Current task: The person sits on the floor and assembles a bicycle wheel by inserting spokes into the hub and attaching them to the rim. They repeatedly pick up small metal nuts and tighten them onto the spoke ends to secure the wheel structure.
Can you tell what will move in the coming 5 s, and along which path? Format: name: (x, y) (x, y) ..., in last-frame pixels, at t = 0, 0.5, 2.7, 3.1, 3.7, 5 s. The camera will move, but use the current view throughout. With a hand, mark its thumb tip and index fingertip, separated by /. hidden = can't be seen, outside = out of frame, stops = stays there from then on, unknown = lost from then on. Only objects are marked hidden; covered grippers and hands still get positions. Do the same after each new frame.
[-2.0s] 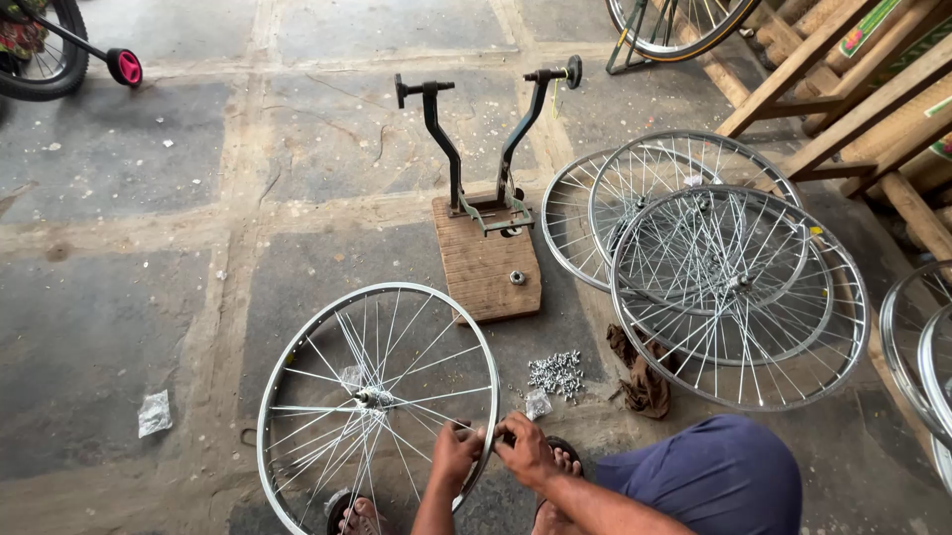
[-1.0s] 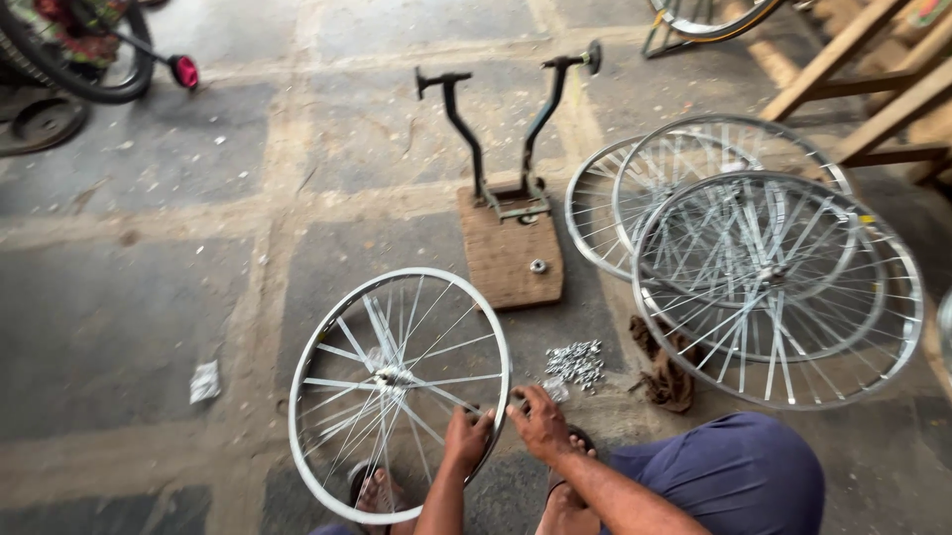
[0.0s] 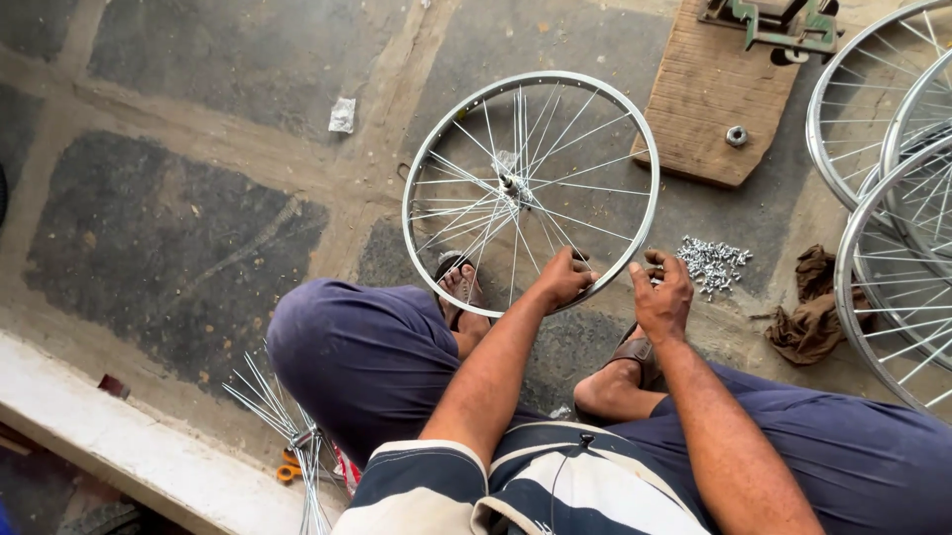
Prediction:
partly laced silver bicycle wheel: (525, 192) (523, 190) (571, 191) (567, 193) (568, 165) (524, 197)
left hand: (600, 272)/(587, 259) (597, 269)/(579, 257) (562, 218)/(543, 213) (574, 136)/(557, 115) (530, 228)/(538, 214) (523, 190)/(519, 194)
right hand: (634, 266)/(648, 253) (634, 261)/(648, 249) (616, 156)/(618, 155) (581, 246)/(577, 218) (557, 228)/(559, 217) (550, 260)/(561, 259)

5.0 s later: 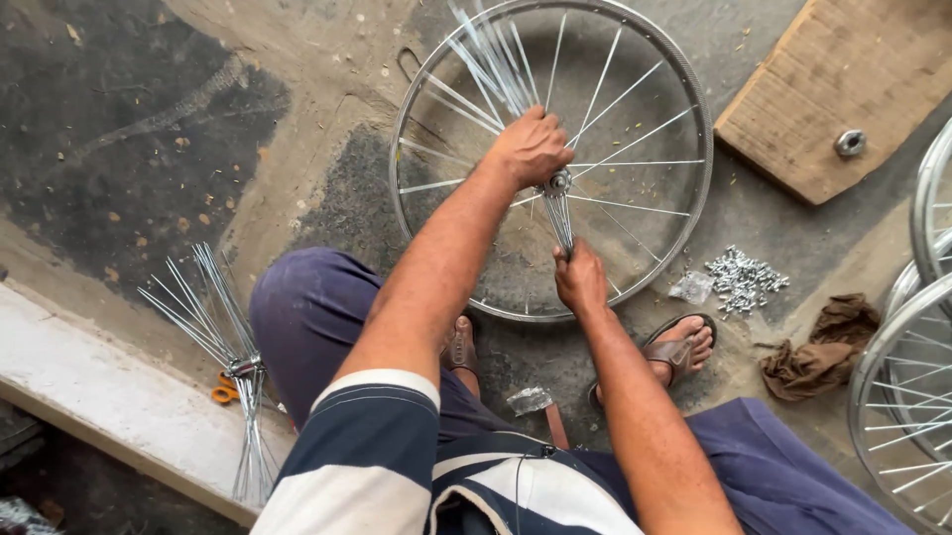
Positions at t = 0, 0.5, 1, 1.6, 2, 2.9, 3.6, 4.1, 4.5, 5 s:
left hand: (555, 161)/(548, 163) (559, 218)/(511, 178) (545, 216)/(527, 178) (545, 203)/(527, 182) (538, 207)/(524, 185) (540, 208)/(530, 200) (530, 201)/(519, 195) (532, 204)/(526, 204) (535, 206)/(536, 199) (526, 202)/(520, 196)
right hand: (555, 250)/(567, 251) (523, 255)/(563, 229) (554, 194)/(564, 188) (553, 189)/(560, 185) (549, 202)/(566, 187) (539, 227)/(552, 221) (526, 238)/(531, 237) (528, 240)/(535, 242) stops

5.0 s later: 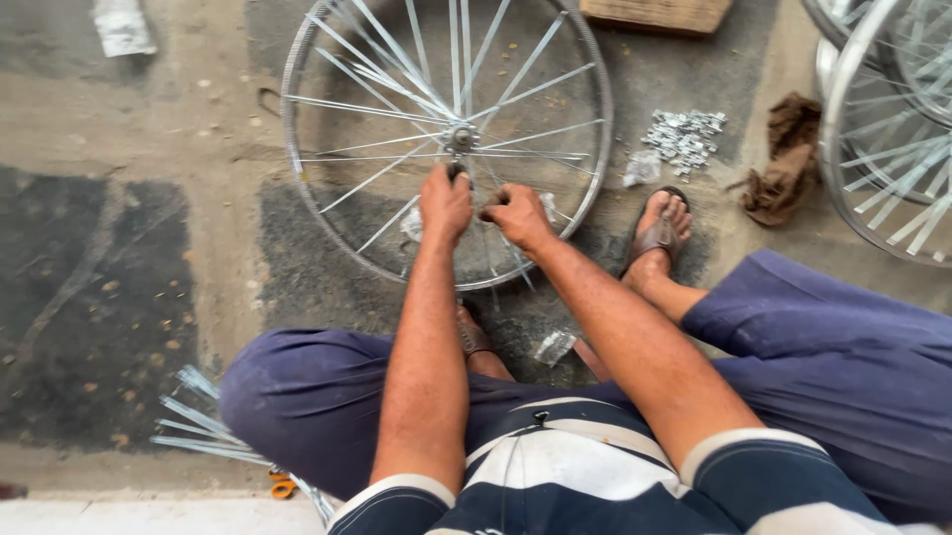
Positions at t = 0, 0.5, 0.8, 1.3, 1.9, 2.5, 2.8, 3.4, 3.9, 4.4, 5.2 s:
partly laced silver bicycle wheel: (452, 134) (471, 133) (471, 132) (467, 113) (448, 109) (442, 124) (442, 122) (418, 107) (399, 108) (337, 151) (324, 142)
left hand: (463, 173)/(455, 170) (487, 166)/(456, 161) (488, 178)/(470, 164) (484, 171)/(463, 165) (478, 186)/(464, 184) (485, 187)/(467, 191) (487, 189)/(471, 194) (468, 184)/(449, 177) (489, 212)/(478, 218) (434, 205)/(439, 214) (434, 204)/(432, 208)
right hand: (484, 213)/(494, 212) (498, 211)/(494, 210) (507, 218)/(494, 212) (510, 200)/(509, 202) (557, 208)/(577, 204) (573, 192)/(587, 187) (571, 195)/(582, 188) (556, 178)/(569, 175) (538, 144)/(554, 138) (449, 114)/(471, 92) outside

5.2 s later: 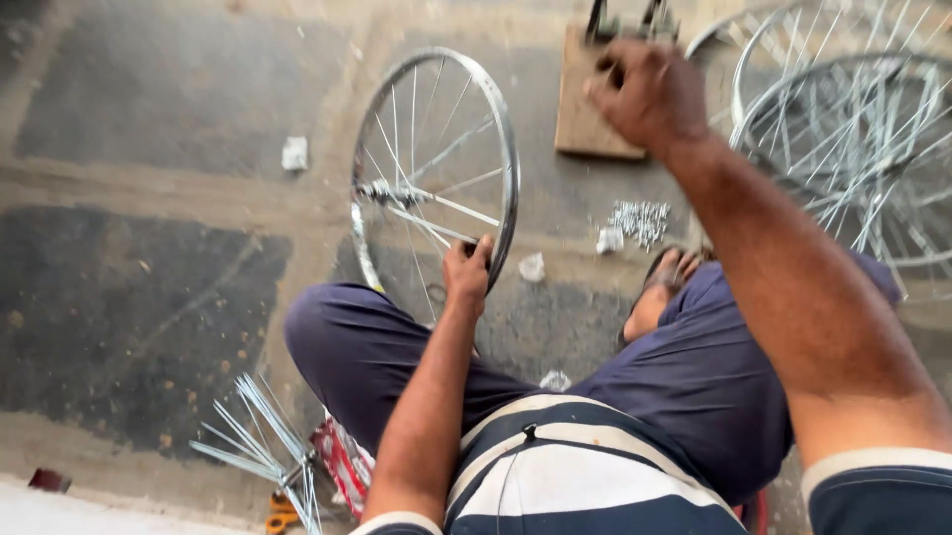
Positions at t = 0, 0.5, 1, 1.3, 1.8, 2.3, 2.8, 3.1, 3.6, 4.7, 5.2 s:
partly laced silver bicycle wheel: (424, 190) (471, 165) (412, 130) (339, 131) (408, 186) (432, 197) (436, 200) (436, 199) (438, 201) (435, 208) (436, 212)
left hand: (489, 239)/(487, 246) (531, 236)/(527, 248) (366, 136)/(391, 154) (284, 124)/(308, 136) (472, 218)/(461, 228) (525, 238)/(518, 246) (536, 251)/(527, 255) (533, 246)/(530, 251) (535, 245)/(531, 250) stops
right hand: (590, 87)/(603, 62) (636, 197)/(647, 195) (621, 209)/(626, 201) (638, 224)/(645, 216) (638, 226)/(647, 215) (660, 238)/(664, 232) (637, 228)/(638, 227) (674, 215)/(667, 212) (678, 217)/(680, 225) (600, 193)/(599, 183) (555, 248)/(565, 236)

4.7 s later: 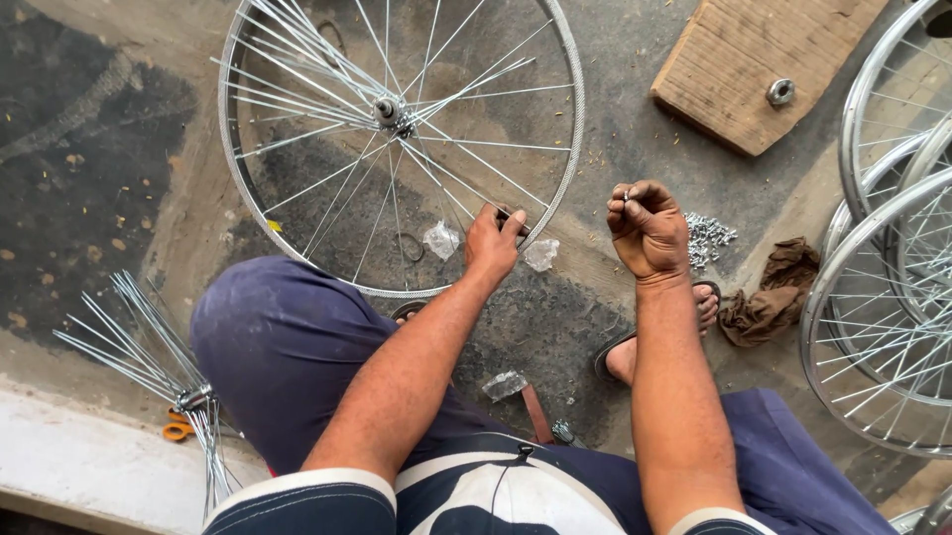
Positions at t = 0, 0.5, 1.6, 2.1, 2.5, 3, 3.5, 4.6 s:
partly laced silver bicycle wheel: (402, 119) (402, 124) (411, 118) (415, 110) (412, 116) (415, 111) (416, 118) (411, 99)
left hand: (522, 215)/(511, 215) (523, 213)/(509, 221) (541, 223)/(530, 219) (546, 223)/(534, 229) (542, 226)/(525, 233) (539, 230)/(529, 228) (536, 230)/(518, 237) (536, 215)/(523, 223)
right hand: (630, 205)/(635, 192) (542, 238)/(561, 229) (549, 236)/(552, 223) (549, 242)/(552, 228) (650, 227)/(657, 220) (648, 242)/(655, 239) (646, 241)/(649, 231) (739, 247)/(734, 246)

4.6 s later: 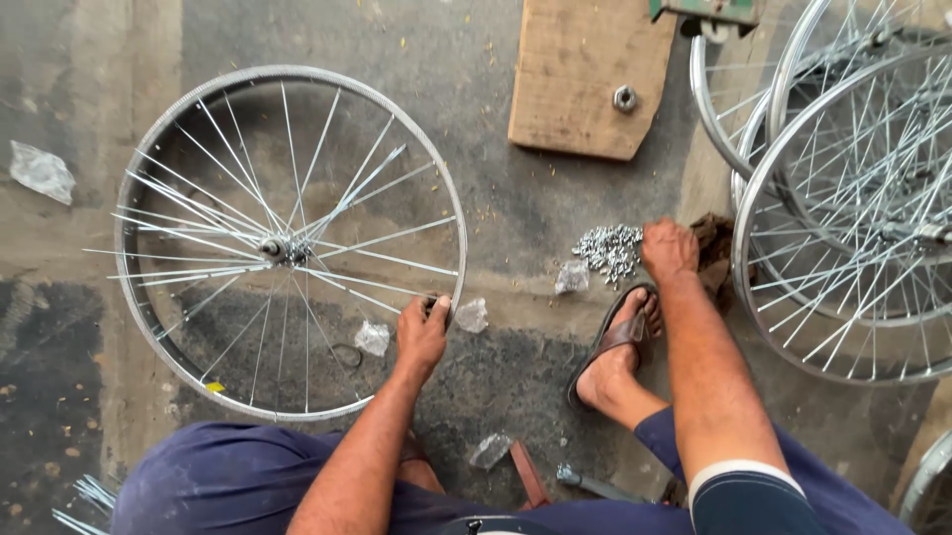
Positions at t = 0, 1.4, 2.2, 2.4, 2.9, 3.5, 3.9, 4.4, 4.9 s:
partly laced silver bicycle wheel: (292, 247) (335, 227) (318, 245) stops
left hand: (448, 297)/(443, 304) (442, 290)/(422, 273) (459, 287)/(444, 286) (458, 287)/(445, 287) (456, 286)/(446, 286) (453, 284)/(445, 284) (450, 286)/(441, 286) (449, 281)/(442, 286) (460, 280)/(447, 281)
right hand: (655, 236)/(653, 235) (508, 247)/(508, 239) (489, 303)/(490, 294) (477, 305)/(491, 294) (475, 307)/(483, 300) (472, 302)/(488, 297) (473, 298)/(491, 293) (471, 296)/(488, 297) (482, 291)/(494, 282)

